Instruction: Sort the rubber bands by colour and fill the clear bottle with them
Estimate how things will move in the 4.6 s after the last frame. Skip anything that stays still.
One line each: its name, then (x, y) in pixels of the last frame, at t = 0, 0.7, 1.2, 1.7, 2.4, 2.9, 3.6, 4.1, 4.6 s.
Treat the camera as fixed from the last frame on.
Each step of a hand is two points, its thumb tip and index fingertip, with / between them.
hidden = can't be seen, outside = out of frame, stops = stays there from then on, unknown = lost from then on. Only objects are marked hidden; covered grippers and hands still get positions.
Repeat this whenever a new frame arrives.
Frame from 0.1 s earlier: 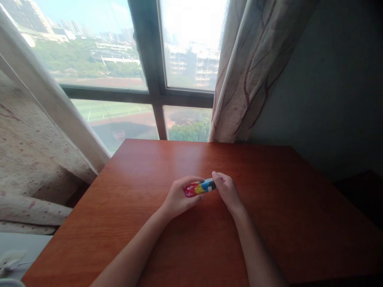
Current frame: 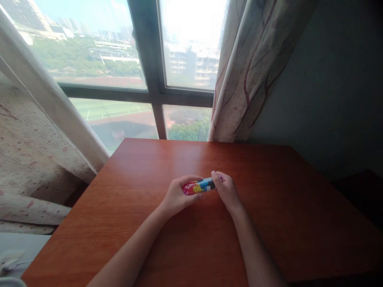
clear plastic bottle: (199, 187) (199, 182) (196, 183) (195, 179) (192, 177) (153, 174) (116, 177) (126, 178) (122, 175)
purple bottle cap: (219, 179) (220, 178) (217, 178) (213, 177) (211, 177) (175, 183) (151, 183) (148, 192) (156, 186)
bunch of coloured rubber bands: (198, 187) (200, 182) (196, 183) (194, 179) (191, 177) (153, 174) (116, 177) (126, 178) (123, 175)
left hand: (202, 195)/(202, 182) (200, 188)/(197, 174) (195, 179)/(194, 173) (189, 173)/(191, 174) (185, 170)/(185, 170) (153, 169)/(151, 164) (124, 176)/(117, 163) (135, 177)/(126, 164) (131, 173)/(124, 163)
right hand: (213, 172)/(218, 185) (216, 170)/(217, 181) (211, 174)/(213, 181) (210, 176)/(210, 176) (206, 180)/(207, 172) (166, 184)/(169, 179) (144, 186)/(142, 180) (145, 190)/(141, 175) (148, 184)/(144, 180)

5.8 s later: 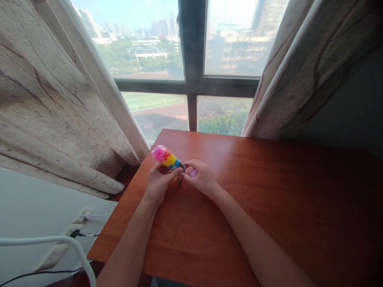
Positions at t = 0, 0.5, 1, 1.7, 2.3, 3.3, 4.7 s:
clear plastic bottle: (168, 159) (162, 158) (155, 157) (160, 162) (156, 162) (161, 161) (157, 159)
purple bottle cap: (193, 172) (194, 172) (189, 173) (183, 186) (184, 180) (192, 169) (190, 171)
bunch of coloured rubber bands: (168, 159) (162, 158) (154, 157) (158, 162) (155, 162) (161, 161) (157, 159)
left hand: (183, 171)/(177, 164) (177, 166)/(173, 159) (169, 165)/(164, 159) (175, 165)/(174, 161) (169, 162)/(167, 159) (176, 168)/(170, 163) (169, 162)/(165, 158)
right hand: (182, 174)/(180, 168) (180, 167)/(181, 169) (179, 177)/(178, 174) (170, 182)/(166, 166) (176, 171)/(174, 165) (185, 168)/(181, 164) (175, 168)/(175, 168)

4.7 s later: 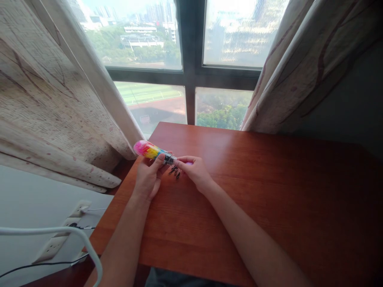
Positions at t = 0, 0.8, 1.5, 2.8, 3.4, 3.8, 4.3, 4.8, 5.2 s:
clear plastic bottle: (154, 152) (154, 155) (156, 156) (155, 156) (152, 156) (148, 154) (163, 152) (158, 151) (158, 151)
purple bottle cap: (189, 165) (178, 172) (188, 177) (186, 165) (188, 164) (186, 168) (189, 166) stops
bunch of coloured rubber bands: (153, 152) (152, 154) (155, 156) (154, 155) (151, 155) (148, 154) (163, 153) (158, 151) (159, 151)
left hand: (166, 155)/(162, 151) (163, 153)/(164, 150) (165, 158)/(167, 153) (165, 155)/(165, 152) (161, 153)/(162, 152) (165, 155)/(157, 151) (176, 162)/(168, 153) (173, 157)/(166, 152) (175, 159)/(166, 151)
right hand: (173, 161)/(173, 162) (164, 174)/(163, 160) (176, 164)/(172, 168) (177, 163)/(173, 162) (177, 163)/(174, 163) (176, 167)/(173, 170) (179, 164)/(177, 165) (178, 163)/(176, 162) (179, 164)/(176, 161)

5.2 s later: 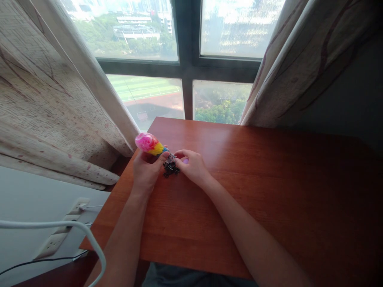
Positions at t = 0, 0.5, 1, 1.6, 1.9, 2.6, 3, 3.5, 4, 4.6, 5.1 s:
clear plastic bottle: (153, 147) (147, 147) (147, 148) (157, 149) (155, 148) (154, 149) (151, 149) (151, 147) (153, 146) (150, 153) (159, 156)
purple bottle cap: (184, 161) (186, 163) (174, 184) (174, 173) (177, 186) (176, 177) (182, 167) (185, 165) (188, 164) (188, 167) (191, 167)
bunch of coloured rubber bands: (154, 147) (147, 147) (145, 147) (155, 149) (156, 149) (153, 149) (148, 150) (150, 149) (153, 148) (165, 170) (165, 170)
left hand: (171, 155)/(162, 147) (164, 151)/(154, 143) (155, 146)/(155, 144) (165, 150)/(167, 148) (166, 150)/(165, 148) (164, 149)/(160, 147) (160, 149)/(157, 147) (167, 154)/(157, 144) (171, 154)/(159, 145) (167, 161)/(156, 152) (177, 165)/(166, 154)
right hand: (176, 160)/(173, 157) (175, 163)/(172, 161) (165, 176)/(163, 149) (165, 180)/(159, 155) (167, 181)/(161, 157) (169, 166)/(167, 163) (167, 165)/(168, 161) (174, 163)/(173, 160) (178, 161)/(175, 159) (179, 165)/(175, 161) (183, 166)/(178, 163)

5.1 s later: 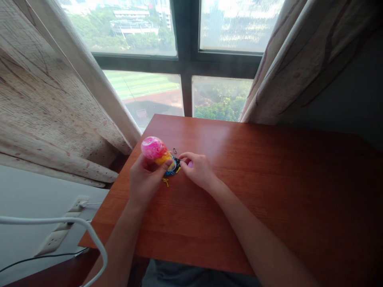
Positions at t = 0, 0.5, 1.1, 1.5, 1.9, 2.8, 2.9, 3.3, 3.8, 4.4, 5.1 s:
clear plastic bottle: (157, 153) (161, 146) (147, 151) (145, 150) (139, 152) (144, 148) (142, 148) (138, 145) (142, 146) (139, 142) (157, 137)
purple bottle cap: (190, 164) (191, 164) (186, 163) (180, 170) (180, 169) (182, 167) (181, 166) (180, 170) (178, 166) (185, 159) (187, 157)
left hand: (176, 162)/(165, 152) (176, 155)/(168, 147) (170, 159)/(162, 149) (165, 158)/(157, 149) (161, 159)/(152, 150) (161, 154)/(153, 145) (162, 155)/(153, 145) (156, 148)/(149, 141) (158, 146)/(153, 145) (158, 146)/(150, 139) (172, 144)/(163, 135)
right hand: (182, 163)/(177, 160) (182, 162)/(178, 160) (176, 162)/(168, 153) (170, 169)/(166, 158) (171, 168)/(167, 164) (173, 166)/(168, 160) (172, 166)/(168, 159) (171, 160)/(167, 158) (164, 159)/(163, 160) (175, 158)/(172, 156) (177, 155)/(175, 151)

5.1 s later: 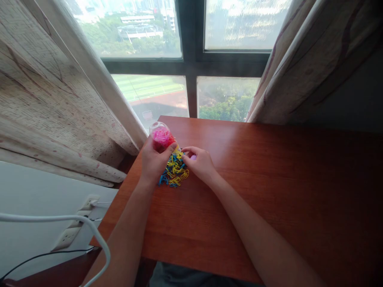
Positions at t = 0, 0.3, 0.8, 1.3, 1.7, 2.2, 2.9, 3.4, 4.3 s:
clear plastic bottle: (163, 139) (159, 136) (161, 137) (161, 136) (161, 136) (155, 137) (153, 144) (149, 144) (157, 149)
purple bottle cap: (193, 158) (193, 156) (181, 156) (182, 150) (180, 150) (187, 153) (176, 177) (185, 164) (191, 162)
left hand: (178, 145)/(170, 137) (174, 144)/(166, 137) (175, 140)/(169, 132) (172, 137)/(170, 131) (174, 139)/(166, 129) (167, 136)/(162, 131) (160, 138)/(159, 138) (161, 142)/(154, 137) (173, 152)/(161, 140)
right hand: (183, 156)/(181, 153) (183, 155)/(181, 151) (174, 156)/(168, 137) (178, 138)/(179, 142) (178, 140)/(179, 145) (179, 148)/(178, 151) (163, 167)/(159, 153) (175, 165)/(172, 159) (183, 161)/(178, 157)

